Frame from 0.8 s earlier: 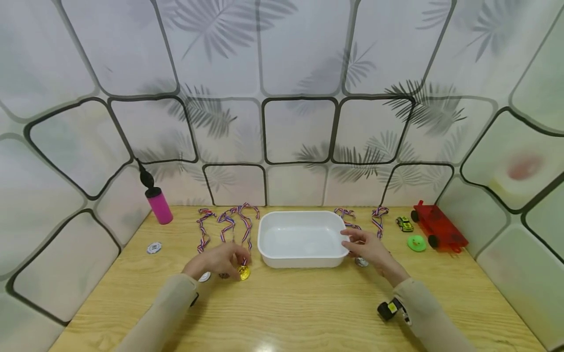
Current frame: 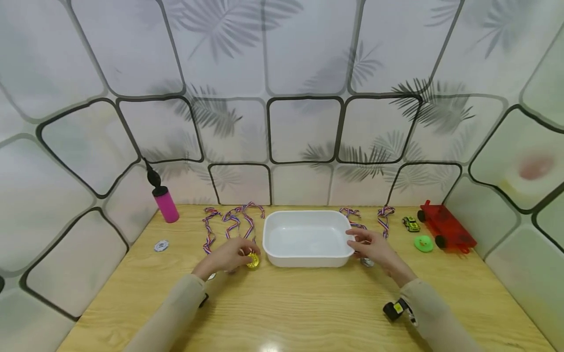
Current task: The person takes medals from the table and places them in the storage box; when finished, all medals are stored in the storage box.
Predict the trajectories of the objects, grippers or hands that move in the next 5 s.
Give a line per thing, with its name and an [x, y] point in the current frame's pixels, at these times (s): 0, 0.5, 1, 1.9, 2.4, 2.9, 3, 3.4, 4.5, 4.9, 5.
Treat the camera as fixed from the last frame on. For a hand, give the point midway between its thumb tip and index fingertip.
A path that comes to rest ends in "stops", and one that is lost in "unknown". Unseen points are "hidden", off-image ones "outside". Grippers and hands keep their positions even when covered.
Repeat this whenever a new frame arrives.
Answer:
gold medal with striped ribbon: [253, 260] [255, 241] [259, 223] [256, 176] [259, 152] [259, 123] [261, 117] [277, 133] [308, 215] [316, 222] [319, 224]
left hand: [256, 257] [256, 237] [260, 219] [257, 174] [259, 150] [259, 121] [263, 117] [277, 132] [308, 212] [316, 220] [318, 221]

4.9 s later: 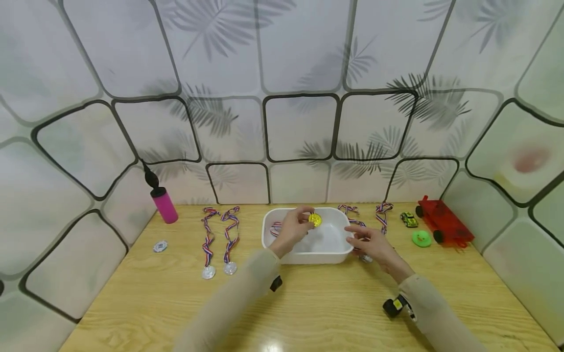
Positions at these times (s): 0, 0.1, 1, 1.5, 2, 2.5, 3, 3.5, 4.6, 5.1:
gold medal with striped ribbon: [315, 220] [318, 221] [332, 230] [333, 238] [336, 243] stops
left hand: [314, 217] [317, 219] [329, 228] [329, 235] [330, 237] [321, 231] [293, 223] [274, 224] [237, 254] [231, 267]

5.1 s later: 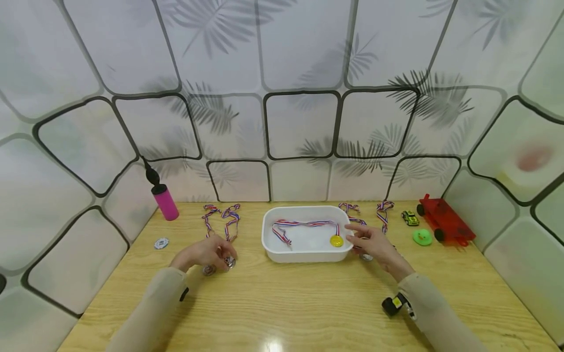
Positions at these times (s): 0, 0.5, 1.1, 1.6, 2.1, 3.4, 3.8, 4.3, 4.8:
silver medal with striped ribbon: [229, 262] [232, 258] [238, 249] [241, 231] [238, 198] [255, 148] [272, 148] [288, 185] [292, 202]
left hand: [232, 264] [235, 259] [240, 251] [246, 229] [242, 197] [256, 147] [273, 148] [289, 183] [295, 199]

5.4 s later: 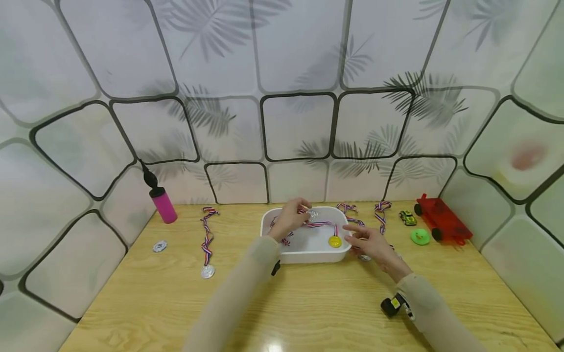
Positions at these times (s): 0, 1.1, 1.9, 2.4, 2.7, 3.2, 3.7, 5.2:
silver medal with striped ribbon: [313, 215] [322, 237] stops
left hand: [311, 211] [321, 231] [317, 225] [307, 220] [295, 224] [262, 224] [236, 231] [210, 272]

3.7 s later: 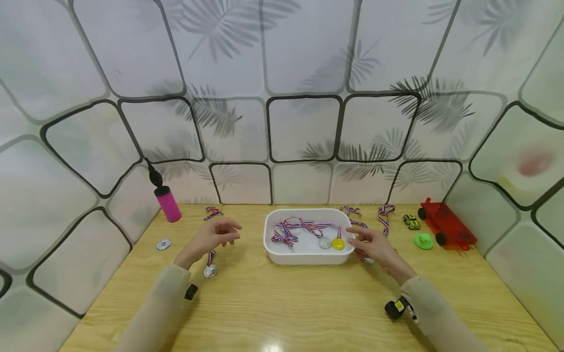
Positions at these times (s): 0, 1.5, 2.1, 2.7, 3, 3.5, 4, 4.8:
silver medal with striped ribbon: [211, 271] [214, 272] [226, 262] [240, 235] [245, 216] [245, 194] [250, 171] [267, 174]
left hand: [240, 231] [214, 272] [224, 262] [239, 231] [243, 212] [246, 189] [250, 166] [268, 171]

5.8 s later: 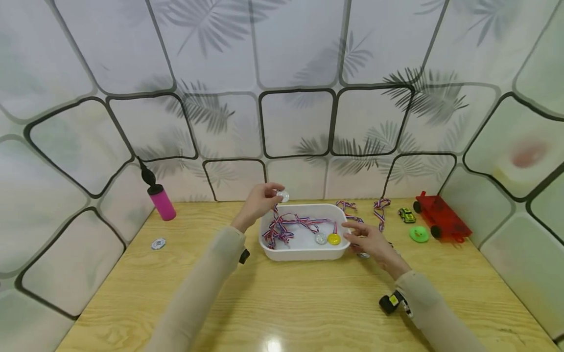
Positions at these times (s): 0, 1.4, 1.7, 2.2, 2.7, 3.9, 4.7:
silver medal with striped ribbon: [283, 197] [307, 233] stops
left hand: [284, 192] [304, 230] [305, 234] [306, 234] [299, 223] [266, 233] [264, 236]
right hand: [344, 228] [344, 227] [344, 227] [344, 228] [344, 227] [363, 247] [358, 252]

